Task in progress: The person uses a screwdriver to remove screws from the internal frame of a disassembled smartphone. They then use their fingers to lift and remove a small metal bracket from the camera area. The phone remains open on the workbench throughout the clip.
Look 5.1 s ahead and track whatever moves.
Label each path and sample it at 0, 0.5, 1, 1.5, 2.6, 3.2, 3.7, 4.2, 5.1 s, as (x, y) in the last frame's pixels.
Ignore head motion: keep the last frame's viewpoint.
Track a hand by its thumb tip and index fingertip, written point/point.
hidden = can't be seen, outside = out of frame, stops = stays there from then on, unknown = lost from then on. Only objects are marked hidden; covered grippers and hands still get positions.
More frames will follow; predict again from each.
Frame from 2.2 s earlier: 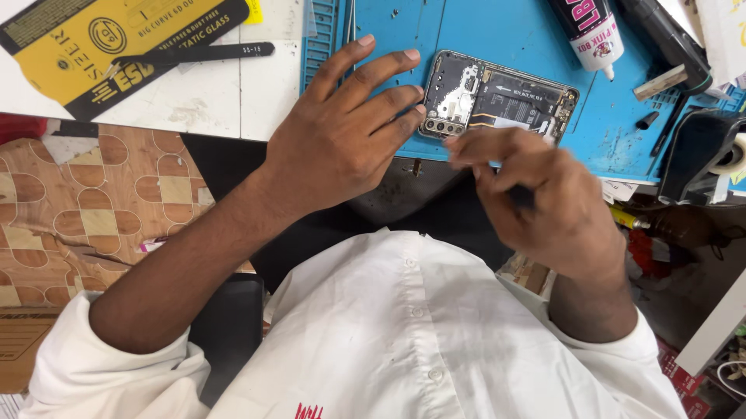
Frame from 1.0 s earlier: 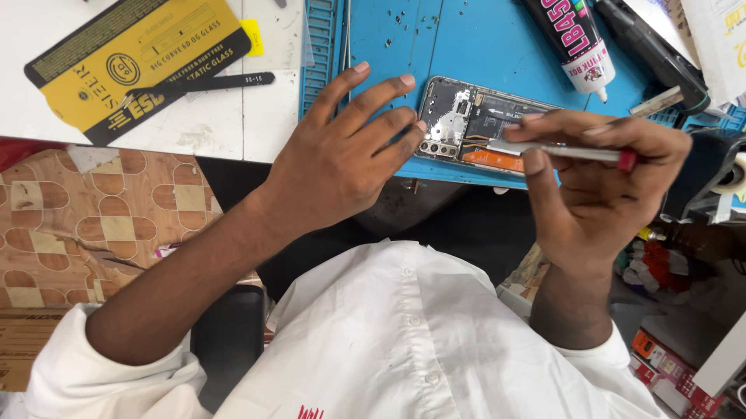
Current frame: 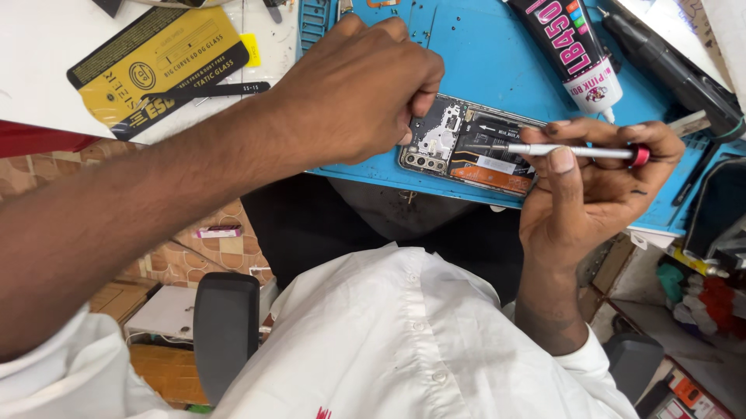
silver precision screwdriver with red cap: (559, 150) (567, 161) (569, 149) (564, 150) (487, 157) (508, 137) (533, 121) (523, 101) (525, 98)
left hand: (406, 128)/(407, 118) (413, 109)/(438, 73) (404, 154)/(410, 133) (408, 192)/(400, 145) (383, 174)/(393, 148) (382, 171)/(392, 147) (381, 171)/(394, 148) (387, 169)/(396, 145) (391, 185)/(395, 147)
right hand: (559, 146)/(626, 139) (559, 153)/(623, 152) (572, 148)/(637, 131) (572, 141)/(636, 132) (476, 152)/(524, 150) (490, 127)/(545, 115) (516, 115)/(569, 109) (483, 99)/(531, 88) (501, 93)/(536, 75)

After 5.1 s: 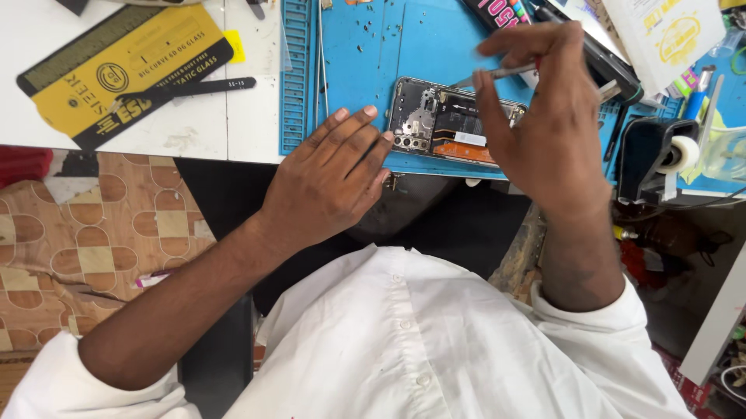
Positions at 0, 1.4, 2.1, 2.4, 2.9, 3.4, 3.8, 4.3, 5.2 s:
silver precision screwdriver with red cap: (504, 73) (505, 74) (497, 172) (501, 179) (592, 32) (611, 103) (616, 109) (624, 109) (501, 159)
left hand: (385, 176)/(386, 139) (382, 172)/(383, 137) (388, 170)/(382, 127) (395, 173)/(387, 121) (420, 115)/(430, 109) (416, 83)/(423, 65) (418, 83)/(426, 67) (410, 85)/(424, 69) (367, 97)/(357, 95)
right hand: (481, 74)/(513, 51) (479, 73)/(522, 45) (459, 117)/(456, 124) (458, 118)/(437, 130) (567, 22)/(569, 26) (604, 72)/(603, 76) (608, 84)/(605, 84) (613, 86)/(612, 83) (457, 118)/(441, 122)

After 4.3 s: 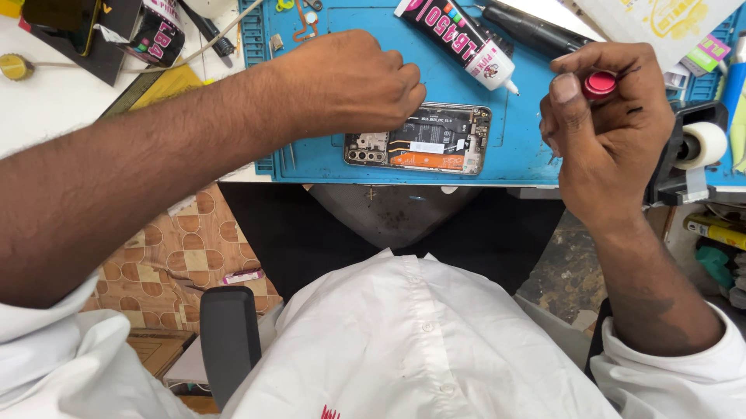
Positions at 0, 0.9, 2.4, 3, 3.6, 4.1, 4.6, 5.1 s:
silver precision screwdriver with red cap: (585, 102) (459, 168) (451, 165) (417, 132) hidden hidden hidden hidden
left hand: (374, 100)/(383, 83) (319, 119)/(308, 119) (355, 158)/(352, 137) (353, 164)/(349, 156) (363, 173)/(350, 157) (360, 172)/(355, 148) (344, 163)/(353, 146) (378, 188)/(375, 120)
right hand: (562, 78)/(570, 74) (406, 130)/(401, 134) (414, 127)/(411, 123) (398, 141)/(383, 103) (397, 127)/(365, 94) (406, 142)/(382, 106) (414, 141)/(377, 107) outside/(473, 9)

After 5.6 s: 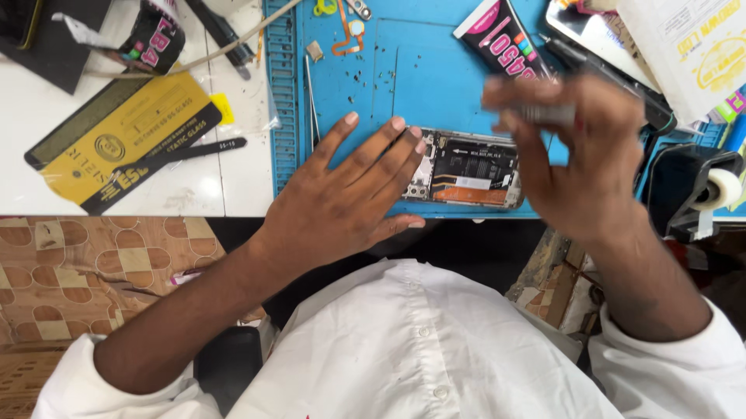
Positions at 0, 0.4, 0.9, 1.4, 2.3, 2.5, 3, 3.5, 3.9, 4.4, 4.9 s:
silver precision screwdriver with red cap: (542, 114) (470, 189) (443, 182) (597, 98) (500, 187) (504, 166) (467, 68) (521, 148) (473, 201) (465, 206) (436, 211)
left hand: (424, 224)/(416, 144) (424, 219)/(410, 139) (421, 216)/(412, 140) (382, 183)/(407, 152) (387, 191)/(412, 159) (391, 200)/(408, 161) (393, 209)/(399, 162) (389, 191)/(396, 162) (393, 185)/(392, 163) (392, 187)/(391, 163) (378, 178)/(391, 156)
right hand: (518, 111)/(558, 84) (487, 186)/(475, 163) (467, 180)/(455, 163) (567, 101)/(593, 89) (464, 192)/(526, 162) (463, 155)/(539, 137) (432, 72)/(502, 22) (478, 150)/(580, 119) (439, 202)/(506, 185) (428, 207)/(488, 197) (418, 215)/(441, 199)

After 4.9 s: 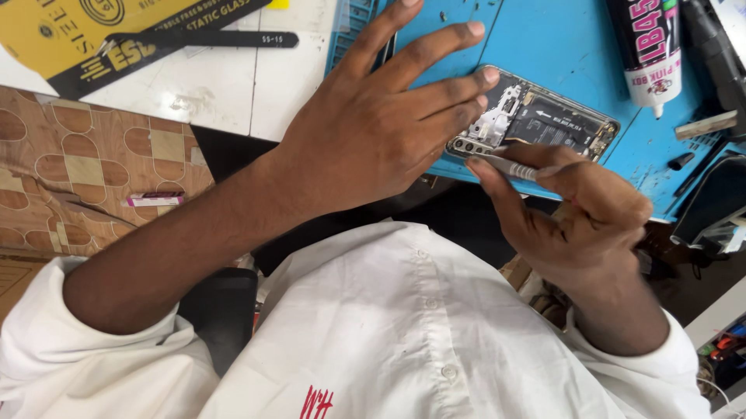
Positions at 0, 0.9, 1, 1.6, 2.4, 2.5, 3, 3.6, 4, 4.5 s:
silver precision screwdriver with red cap: (519, 170) (517, 175) (507, 179) (513, 181) (572, 201) (568, 198) (561, 198) (540, 180) (528, 180) (548, 188)
right hand: (483, 173)/(544, 155) (482, 167)/(551, 170) (481, 171)/(543, 173) (488, 179)/(539, 174) (518, 177)/(635, 163) (521, 180)/(631, 170) (516, 180)/(607, 173) (504, 180)/(562, 183) (505, 182)/(562, 180) (509, 180)/(561, 176)

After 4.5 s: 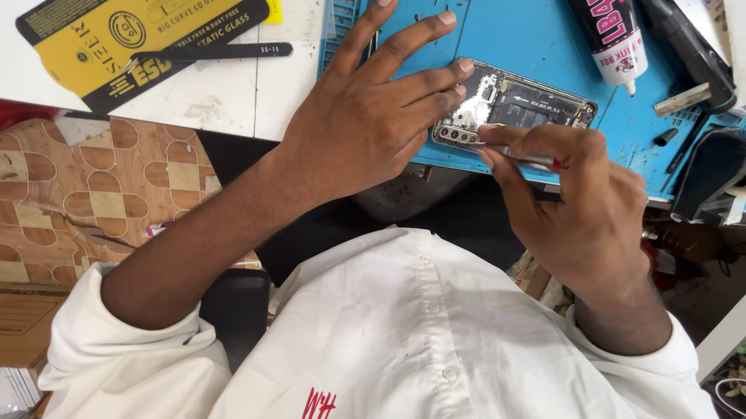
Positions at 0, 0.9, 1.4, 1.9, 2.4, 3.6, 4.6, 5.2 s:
silver precision screwdriver with red cap: (522, 155) (564, 159) (548, 172) hidden hidden (545, 163) outside (628, 32)
left hand: (425, 111)/(444, 95) (434, 119)/(443, 93) (435, 119)/(441, 98) (429, 117)/(442, 92) (440, 135)/(442, 96) (429, 116)/(451, 96) (432, 118)/(452, 82) (455, 139)/(463, 76)
right hand: (489, 155)/(529, 140) (528, 155)/(613, 118) (512, 168)/(548, 143) (503, 172)/(535, 166) (512, 163)/(556, 150) (522, 163)/(565, 154) outside (588, 33)/outside

